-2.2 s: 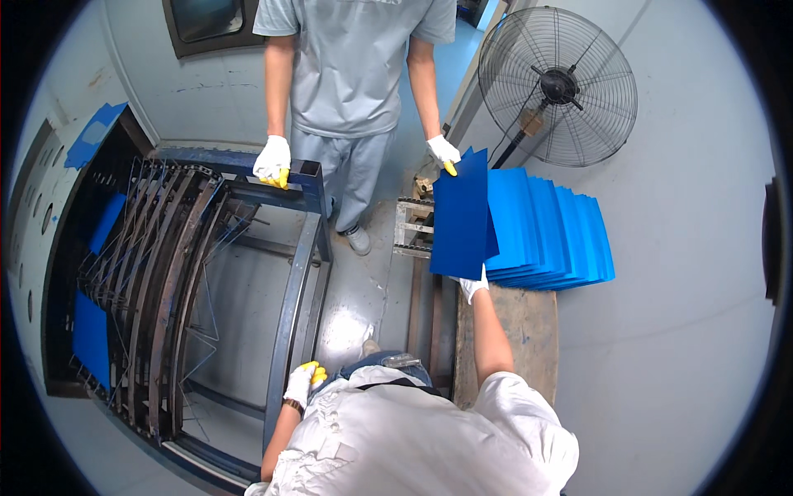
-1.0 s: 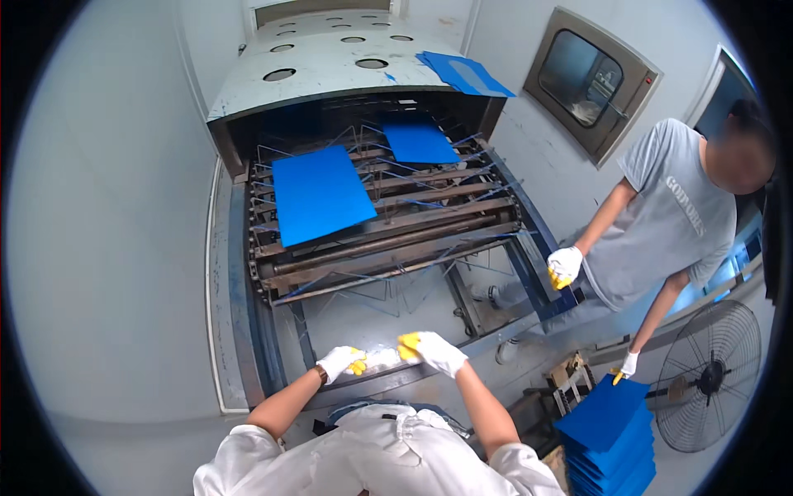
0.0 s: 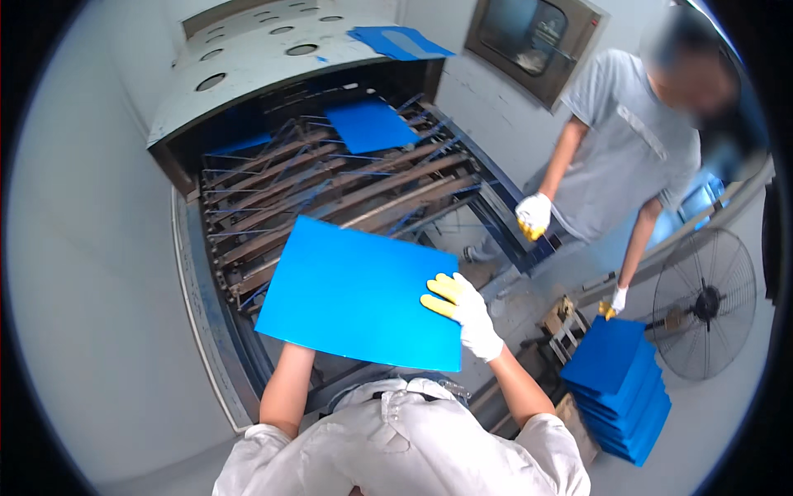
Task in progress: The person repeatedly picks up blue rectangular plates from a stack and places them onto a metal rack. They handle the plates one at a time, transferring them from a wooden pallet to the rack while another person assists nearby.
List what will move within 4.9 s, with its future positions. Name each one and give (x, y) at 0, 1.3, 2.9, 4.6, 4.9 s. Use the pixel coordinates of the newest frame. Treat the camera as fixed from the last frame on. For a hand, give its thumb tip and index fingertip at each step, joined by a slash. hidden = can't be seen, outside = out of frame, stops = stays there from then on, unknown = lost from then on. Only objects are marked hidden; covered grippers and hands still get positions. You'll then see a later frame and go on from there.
blue rectangular plate: (359, 295) (610, 339) (608, 352) hidden hidden
left hand: (308, 290)/(324, 278) (456, 344)/(463, 351) (440, 358)/(447, 362) (371, 345)/(376, 340) (309, 328)/(317, 329)
right hand: (442, 318)/(429, 300) (579, 367)/(582, 365) (579, 373)/(573, 377) (462, 349)/(453, 345) (317, 270)/(306, 267)

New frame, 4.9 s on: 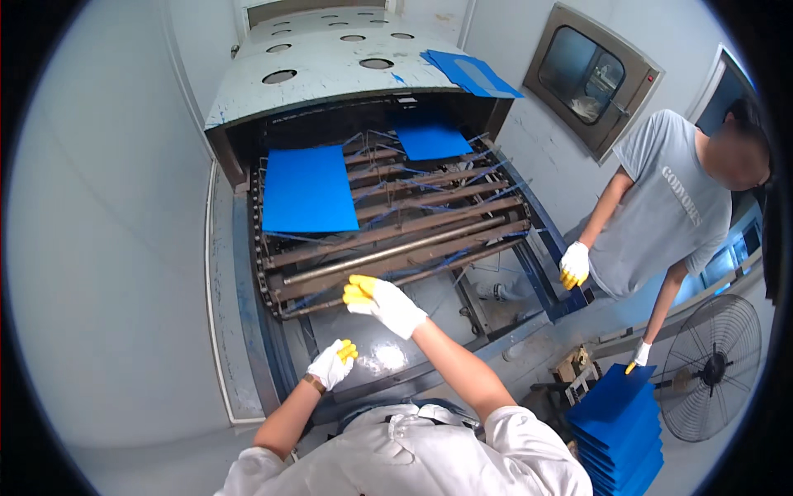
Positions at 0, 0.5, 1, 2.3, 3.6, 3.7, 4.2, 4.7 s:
blue rectangular plate: (309, 190) (306, 188) (392, 306) (614, 389) (622, 407) (620, 406) stops
left hand: (340, 343)/(348, 345) (350, 342)/(360, 343) (352, 285)/(376, 282) (487, 364)/(490, 374) (606, 420)/(605, 412) (604, 415)/(603, 405) (595, 415)/(596, 406) (589, 431)/(592, 420)
right hand: (367, 290)/(356, 285) (305, 228)/(306, 226) (470, 328)/(460, 310) (590, 415)/(595, 413) (555, 474)/(555, 470) outside outside unknown

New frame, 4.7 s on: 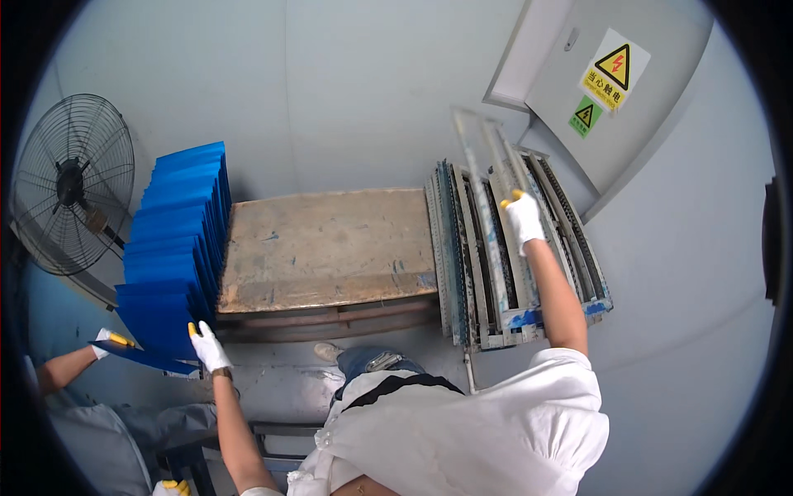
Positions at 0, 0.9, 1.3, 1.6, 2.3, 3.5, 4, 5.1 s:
toothed metal rack: (508, 223) (396, 159) (273, 289) (270, 297) (272, 285) stops
blue rectangular plate: hidden hidden hidden hidden hidden hidden outside (155, 343)
left hand: (202, 322)/(193, 324) (314, 335)/(323, 332) (283, 364)/(277, 363) (268, 374)/(267, 371) (339, 457)/(335, 453) outside outside (333, 484)/(327, 471)
right hand: (505, 203)/(516, 194) (403, 149)/(386, 146) (282, 266)/(269, 272) (301, 295)/(302, 307) (257, 418)/(273, 426) outside (268, 491)/outside (189, 340)/(188, 336)

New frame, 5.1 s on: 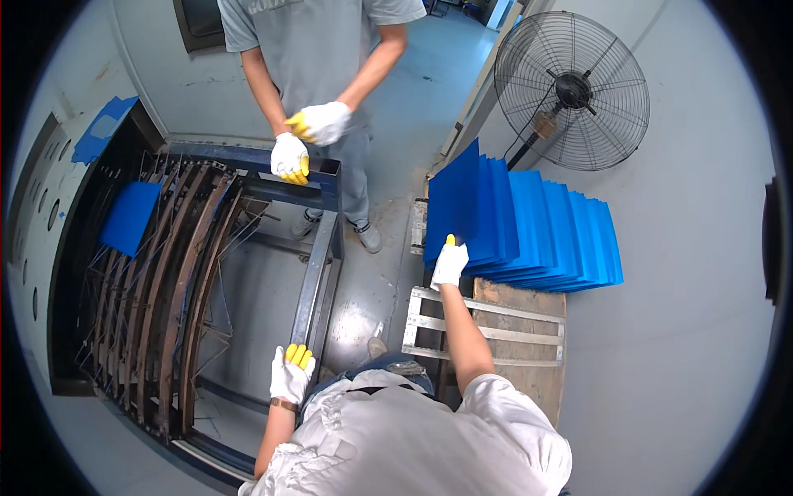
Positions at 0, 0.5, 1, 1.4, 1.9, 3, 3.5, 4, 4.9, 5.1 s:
blue rectangular plate: hidden hidden hidden (85, 324) (85, 324) (85, 324) (85, 324) (85, 324) (125, 329) (170, 376)
left hand: (278, 348)/(294, 347) (292, 347)/(308, 346) (292, 347)/(308, 347) (290, 351)/(307, 349) (296, 354)/(312, 352) (298, 365)/(303, 362) (268, 381)/(272, 377) (233, 413)/(229, 405) (200, 387)/(204, 377) (182, 361)/(177, 350)
right hand: (450, 244)/(453, 242) (440, 248)/(443, 249) (457, 250)/(450, 257) (459, 252)/(453, 258) (454, 257)/(452, 262) (420, 281)/(415, 285) (239, 357)/(239, 357) (115, 338)/(116, 344) (159, 338)/(156, 328) (209, 364)/(191, 353)

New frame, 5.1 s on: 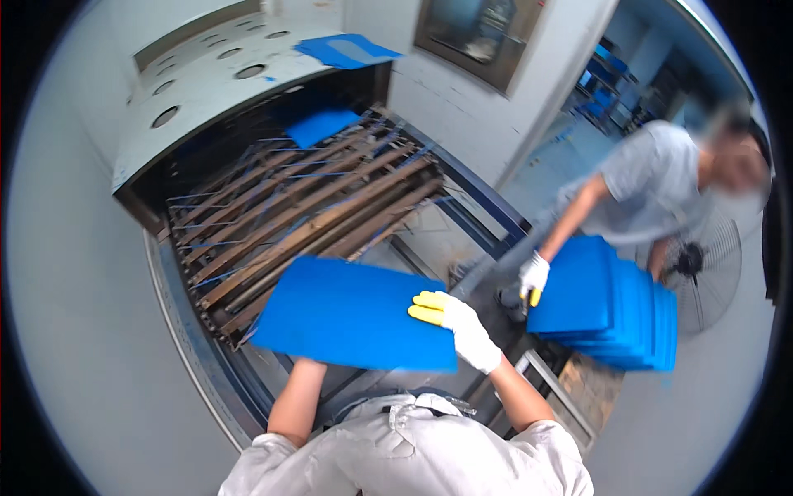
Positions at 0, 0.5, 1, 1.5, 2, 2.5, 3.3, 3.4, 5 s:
toothed metal rack: (551, 399) (551, 399) (566, 418) (562, 418) (558, 418) (548, 416) (567, 390) (575, 377) (589, 347)
blue rectangular plate: (357, 315) (529, 335) (640, 454) (623, 451) (618, 459) (646, 388) stops
blue rectangular plate: (322, 126) (322, 126) (322, 126) (322, 126) (322, 126) (322, 126) (322, 126) (322, 126) (371, 171)
left hand: (357, 306)/(351, 293) (521, 308)/(535, 318) (502, 367)/(496, 371) (504, 372)/(500, 378) (507, 372)/(504, 378) (486, 357)/(482, 369) (448, 334)/(447, 343) (457, 329)/(456, 338) (372, 345)/(377, 345)
right hand: (434, 331)/(418, 312) (576, 395)/(584, 379) (611, 482)/(605, 484) (603, 480)/(600, 481) (593, 487)/(588, 489) (571, 489)/(575, 490) (560, 413)/(556, 417) (570, 399)/(565, 403) (399, 197)/(395, 192)

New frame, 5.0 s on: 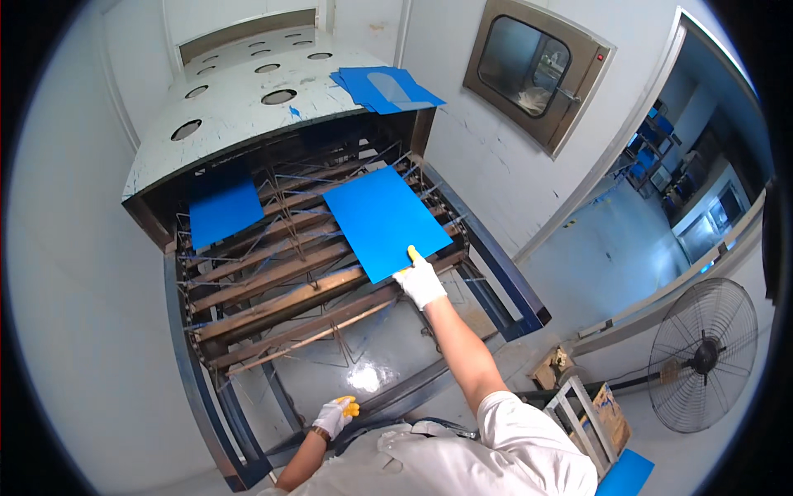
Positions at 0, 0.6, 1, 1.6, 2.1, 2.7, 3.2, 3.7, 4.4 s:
blue rectangular plate: (385, 221) (474, 355) (613, 404) (651, 472) (641, 476) (634, 486) (627, 481) stops
blue rectangular plate: (224, 208) (224, 208) (224, 208) (224, 208) (224, 208) (224, 208) (224, 208) (224, 208) (335, 251)
left hand: (349, 399)/(355, 399) (433, 350)/(435, 334) (552, 368)/(559, 377) (508, 404)/(511, 412) (511, 410)/(514, 417) (494, 415)/(498, 421) (436, 408)/(445, 414) (347, 419)/(352, 410) (312, 367)/(322, 367)
right hand: (403, 261)/(401, 252) (525, 374)/(515, 359) (583, 440)/(584, 433) outside outside outside (552, 432)/(545, 431) (298, 370)/(291, 371) (384, 346)/(379, 335)

